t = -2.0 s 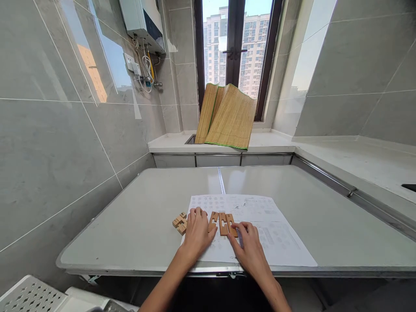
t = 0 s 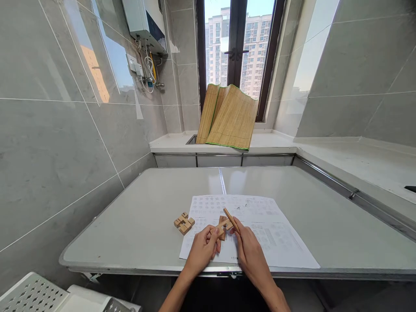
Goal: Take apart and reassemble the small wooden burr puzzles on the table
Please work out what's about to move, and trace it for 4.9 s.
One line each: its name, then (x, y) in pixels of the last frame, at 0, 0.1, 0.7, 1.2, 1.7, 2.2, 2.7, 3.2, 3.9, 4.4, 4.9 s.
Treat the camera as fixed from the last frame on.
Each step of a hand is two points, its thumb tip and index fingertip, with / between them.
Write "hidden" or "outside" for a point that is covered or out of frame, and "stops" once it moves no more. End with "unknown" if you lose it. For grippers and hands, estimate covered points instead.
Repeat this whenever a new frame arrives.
dark wooden cross burr puzzle: (224, 226) (223, 226) (226, 228) (226, 227) (226, 227) (225, 227) (212, 224) (206, 221) (205, 221) (214, 228) (218, 233)
dark notched wooden slat: (231, 219) (230, 220) (221, 229) (222, 229) (222, 230) (221, 231) (211, 226) (206, 224) (203, 223) hidden hidden
dark notched wooden slat: (222, 230) (222, 230) (222, 230) (222, 230) (222, 230) (222, 230) (222, 230) (215, 236) (209, 232) (214, 236) hidden
left hand: (220, 227)/(221, 239) (220, 227)/(221, 239) (221, 230)/(223, 240) (220, 231)/(223, 239) (222, 232)/(224, 241) (221, 232)/(221, 242) (211, 228)/(213, 236) (205, 227)/(207, 237) (204, 228)/(208, 233) (215, 235)/(221, 242) (223, 244)/(226, 261)
right hand: (238, 235)/(232, 218) (236, 236)/(232, 218) (230, 244)/(221, 225) (230, 246)/(221, 227) (231, 247)/(224, 235) (231, 248)/(223, 234) (228, 245)/(226, 228) (220, 240)/(219, 221) (216, 234)/(221, 220) (218, 237)/(220, 221) (219, 241)/(222, 224)

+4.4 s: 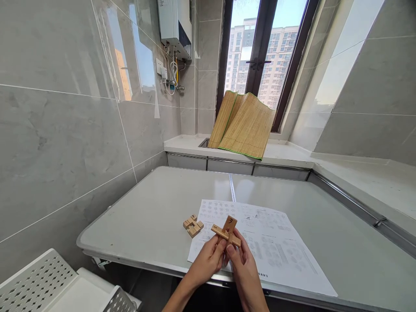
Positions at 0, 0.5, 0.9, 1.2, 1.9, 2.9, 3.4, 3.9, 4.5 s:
dark wooden cross burr puzzle: (227, 232) (230, 238) (232, 237) (232, 235) (283, 218) stops
light wooden block burr puzzle: (193, 225) (193, 225) (193, 225) (193, 225) (193, 225) (198, 225) (194, 222) (195, 221) (234, 245)
left hand: (228, 240)/(232, 248) (236, 250)/(236, 268) (236, 251)/(238, 268) (236, 247)/(238, 265) (237, 253)/(240, 263) (208, 229)/(207, 223) (201, 226)/(193, 212) (202, 223)/(196, 212) (244, 265)/(238, 232)
right hand: (231, 242)/(231, 227) (231, 246)/(233, 230) (231, 242)/(235, 226) (233, 240)/(235, 225) (274, 217)/(288, 211) (269, 246)/(267, 240) stops

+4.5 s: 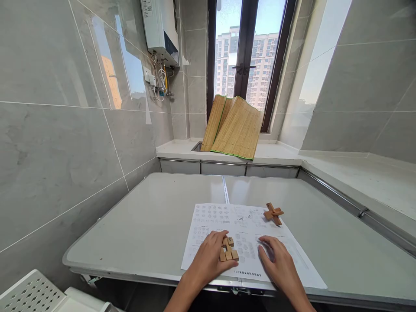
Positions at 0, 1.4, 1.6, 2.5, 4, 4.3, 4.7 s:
light wooden block burr puzzle: (228, 250) (216, 248) (216, 251) (217, 257) (212, 249) stops
left hand: (238, 270)/(231, 236) (224, 267)/(220, 238) (224, 270)/(220, 238) (227, 282)/(223, 241) (217, 250)/(218, 255) (217, 250)/(215, 255) (215, 248)/(215, 257)
right hand: (262, 247)/(259, 241) (228, 259)/(218, 244) (229, 264)/(217, 248) (224, 269)/(224, 263) (220, 245)/(219, 248) (221, 247)/(221, 249) (221, 249)/(219, 245)

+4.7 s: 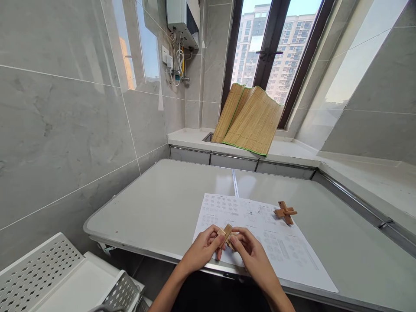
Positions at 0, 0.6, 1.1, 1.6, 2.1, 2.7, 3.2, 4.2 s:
light wooden block burr puzzle: (226, 236) (227, 239) (225, 232) (224, 229) (223, 228) (226, 234) (226, 237) (223, 241)
left hand: (226, 234)/(225, 243) (229, 238)/(227, 248) (223, 230)/(222, 238) (221, 228)/(221, 237) (222, 228)/(221, 237) (226, 234)/(226, 243) (225, 236)/(224, 231) (237, 261)/(232, 227)
right hand: (232, 236)/(229, 232) (231, 232)/(226, 233) (239, 229)/(238, 227) (240, 236)/(237, 234) (242, 225)/(237, 225) (233, 231)/(224, 235) (230, 236)/(231, 245) (227, 234)/(231, 254)

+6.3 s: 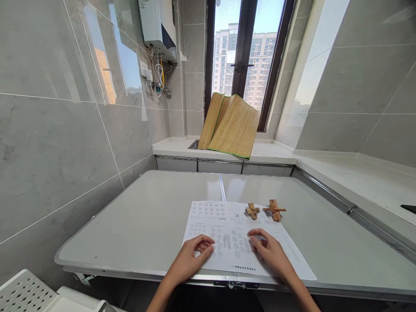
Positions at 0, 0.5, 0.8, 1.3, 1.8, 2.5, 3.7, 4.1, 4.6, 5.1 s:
dark wooden cross burr puzzle: (274, 210) (274, 210) (274, 210) (274, 210) (274, 210) (274, 210) (274, 210) (274, 206) (231, 203) (220, 208)
left hand: (214, 246)/(215, 245) (194, 236)/(196, 236) (197, 239)/(198, 239) (195, 238)/(197, 240) (194, 239)/(196, 240) (195, 239)/(196, 241) (194, 239)/(196, 240) (194, 239)/(196, 240) (219, 215)/(219, 212) (222, 208)/(219, 198)
right hand: (250, 237)/(248, 234) (246, 227)/(247, 226) (249, 243)/(248, 246) (250, 242)/(249, 246) (250, 244)/(250, 250) (250, 244)/(251, 249) (260, 225)/(261, 226) (269, 201)/(270, 207) (232, 209)/(233, 217) (226, 212)/(223, 217)

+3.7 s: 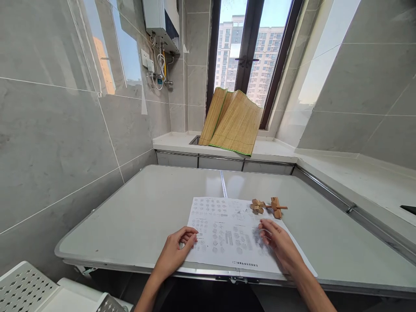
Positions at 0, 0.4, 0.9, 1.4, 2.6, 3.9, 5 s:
dark wooden cross burr puzzle: (276, 207) (275, 203) (233, 200) (222, 204) (222, 211) stops
left hand: (197, 234)/(199, 235) (197, 234)/(199, 236) (222, 211)/(222, 208) (224, 205)/(221, 194) (230, 222)/(223, 205) (232, 224)/(224, 200) (233, 232)/(225, 201)
right hand: (263, 221)/(263, 223) (271, 199)/(272, 204) (235, 206)/(235, 213) (229, 208)/(225, 214) (231, 211)/(226, 211) (232, 210)/(227, 208) (234, 208)/(231, 212)

